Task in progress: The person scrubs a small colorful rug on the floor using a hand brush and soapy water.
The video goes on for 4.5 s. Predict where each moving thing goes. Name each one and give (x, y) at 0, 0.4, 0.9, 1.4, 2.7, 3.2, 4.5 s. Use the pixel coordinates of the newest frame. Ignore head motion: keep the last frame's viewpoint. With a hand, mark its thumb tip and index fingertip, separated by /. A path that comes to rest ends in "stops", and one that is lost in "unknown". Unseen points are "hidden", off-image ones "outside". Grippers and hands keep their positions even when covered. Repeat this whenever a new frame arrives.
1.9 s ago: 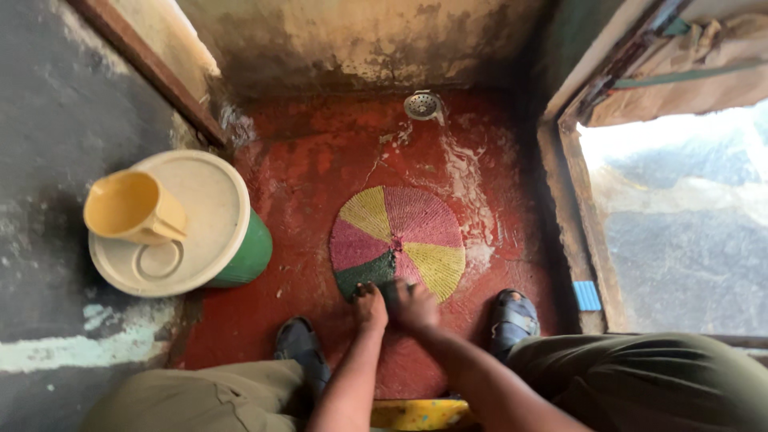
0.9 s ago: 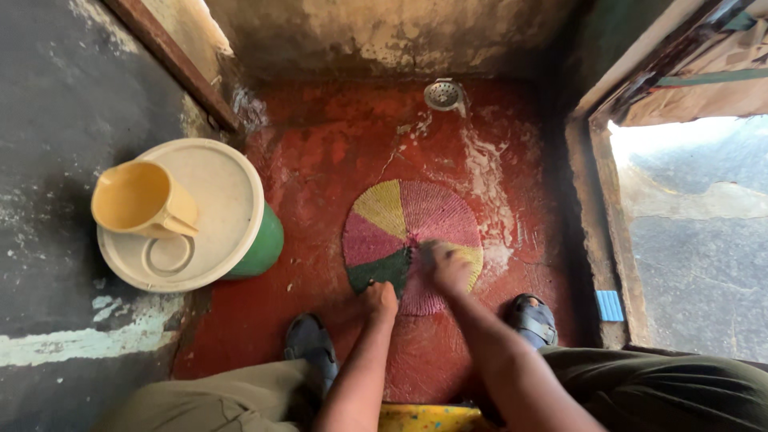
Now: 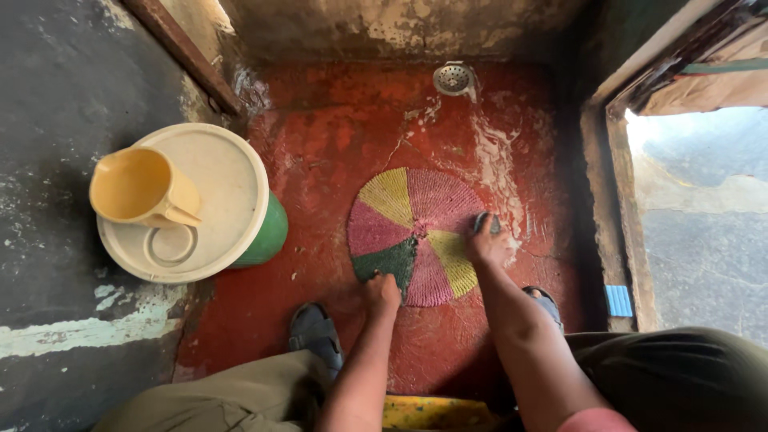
round multicolored woven rug: (418, 235) (418, 235) (418, 235) (418, 235) (423, 234) (406, 241) (406, 252)
dark oval hand scrub brush: (487, 226) (400, 260) (421, 285) (493, 269) (472, 248) (428, 290) (458, 247)
left hand: (394, 285)/(390, 285) (388, 280)/(386, 271) (395, 293)/(389, 271) (399, 298)/(388, 275) (367, 266)/(362, 272) (338, 250)/(335, 250) (413, 297)/(408, 296)
right hand: (466, 224)/(489, 212) (402, 274)/(403, 248) (426, 297)/(427, 272) (477, 276)/(493, 256) (464, 247)/(472, 259) (414, 292)/(439, 299) (449, 248)/(463, 236)

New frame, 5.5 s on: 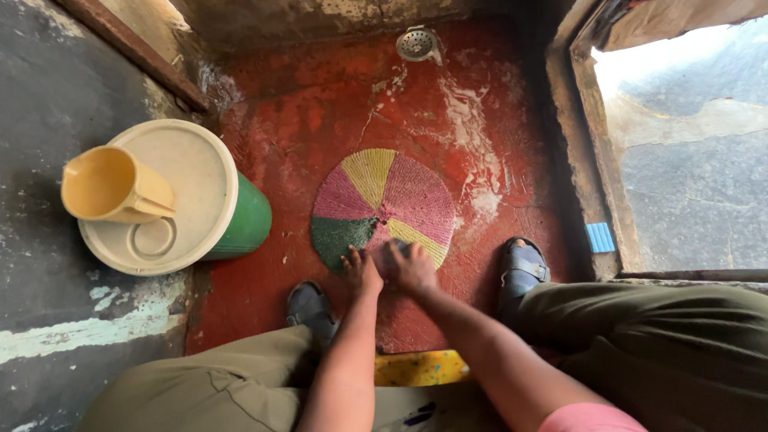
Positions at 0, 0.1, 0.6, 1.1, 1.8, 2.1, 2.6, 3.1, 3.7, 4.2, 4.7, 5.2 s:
dark oval hand scrub brush: (396, 252) (429, 236) (384, 253) (443, 222) (444, 213) (387, 233) (421, 210) (418, 211) (386, 230) (430, 224) (449, 227) (393, 255)
left hand: (381, 277)/(362, 245) (385, 280)/(362, 247) (372, 261)/(362, 241) (381, 274)/(365, 252) (371, 269)/(361, 255) (382, 263)/(375, 248) (384, 270)/(367, 252) (384, 266)/(366, 257) (381, 266)/(367, 257) (389, 272)/(368, 257) (386, 271)/(366, 253) (377, 261)/(374, 247)
right hand: (403, 265)/(397, 240) (425, 247)/(426, 225) (387, 266)/(384, 240) (428, 230)/(447, 207) (430, 218)/(444, 196) (374, 250)/(384, 220) (420, 197)/(434, 213) (405, 219)/(421, 196) (377, 248)/(384, 216) (418, 233)/(431, 209) (434, 238)/(446, 216) (398, 268)/(393, 243)

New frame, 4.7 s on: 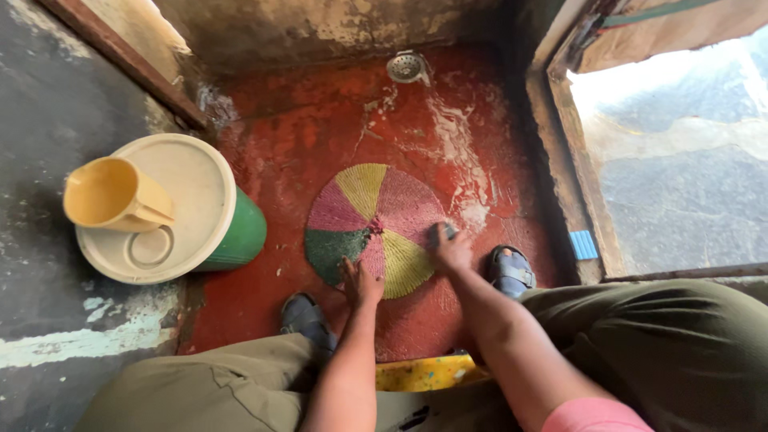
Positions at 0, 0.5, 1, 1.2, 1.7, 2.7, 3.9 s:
dark oval hand scrub brush: (442, 235) (387, 262) (442, 241) (400, 259) (451, 240) (398, 240) (434, 224)
right hand: (427, 245)/(439, 225) (392, 275)/(388, 250) (430, 250)/(442, 228) (401, 273)/(402, 247) (435, 251)/(447, 227) (389, 251)/(400, 226) (420, 232)/(432, 215)

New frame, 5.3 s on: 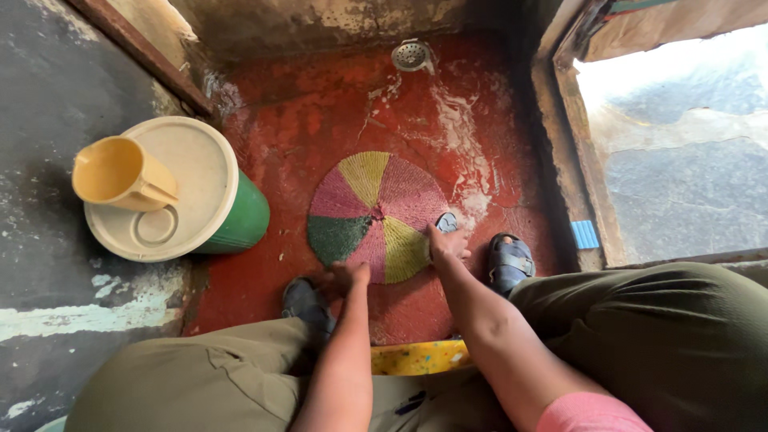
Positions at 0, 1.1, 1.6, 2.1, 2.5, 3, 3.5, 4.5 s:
round multicolored woven rug: (379, 216) (377, 210) (377, 204) (377, 174) (396, 156) (382, 169) (382, 169) (383, 180)
dark oval hand scrub brush: (445, 224) (430, 233) (437, 224) (452, 153) (473, 138) (387, 270) (436, 235) (443, 224)
left hand: (366, 263)/(340, 265) (361, 239)/(359, 238) (358, 218)/(352, 215) (318, 159)/(317, 163) (337, 122)/(335, 127) (316, 197)/(326, 207) (357, 225)/(355, 235) (374, 243)/(376, 247)
right hand: (429, 228)/(460, 231) (426, 205)/(428, 211) (445, 199)/(439, 206) (459, 127)/(446, 130) (482, 113)/(472, 114) (400, 234)/(396, 245) (449, 211)/(442, 218) (459, 205)/(452, 208)

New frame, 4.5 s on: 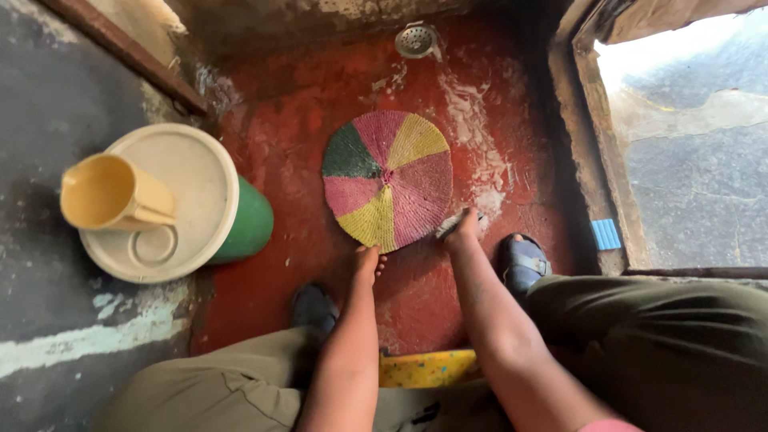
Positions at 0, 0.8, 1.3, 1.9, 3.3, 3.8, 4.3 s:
round multicolored woven rug: (388, 181) (383, 209) (386, 203) stops
dark oval hand scrub brush: (450, 224) (470, 211) (393, 227) (383, 233) (387, 229) (437, 210) (456, 201)
left hand: (378, 244)/(381, 248) (390, 273)/(364, 233) (372, 247)/(361, 232) (389, 266)/(361, 234) (388, 269)/(360, 244) stops
right hand: (467, 204)/(459, 207) (457, 206)/(491, 201) (386, 244)/(385, 218) (389, 236)/(388, 223) (381, 244)/(382, 219) (426, 207)/(440, 215) (446, 213)/(447, 192)

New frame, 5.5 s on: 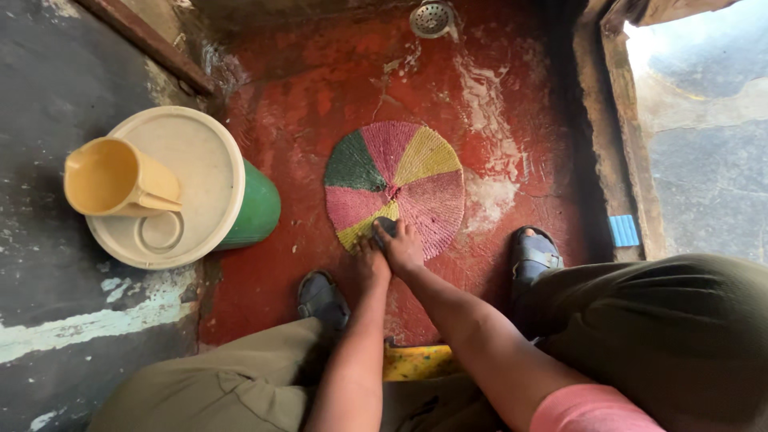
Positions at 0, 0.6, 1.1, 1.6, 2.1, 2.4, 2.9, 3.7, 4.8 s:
dark oval hand scrub brush: (384, 229) (455, 209) (443, 208) (390, 227) (472, 195) (393, 220) (456, 197) (461, 191) (420, 210)
left hand: (395, 262)/(366, 235) (397, 262)/(369, 234) (396, 262)/(365, 238) (395, 260)/(369, 236) (387, 256)/(366, 238) (391, 258)/(369, 240) (381, 250)/(365, 241) (386, 247)/(370, 239) (417, 234)/(396, 223)
right hand: (388, 240)/(380, 221) (449, 201)/(465, 205) (441, 223)/(433, 199) (384, 240)/(385, 218) (461, 193)/(470, 195) (385, 238)/(384, 211) (442, 207)/(447, 184) (452, 182)/(471, 192) (490, 76)/(476, 43)

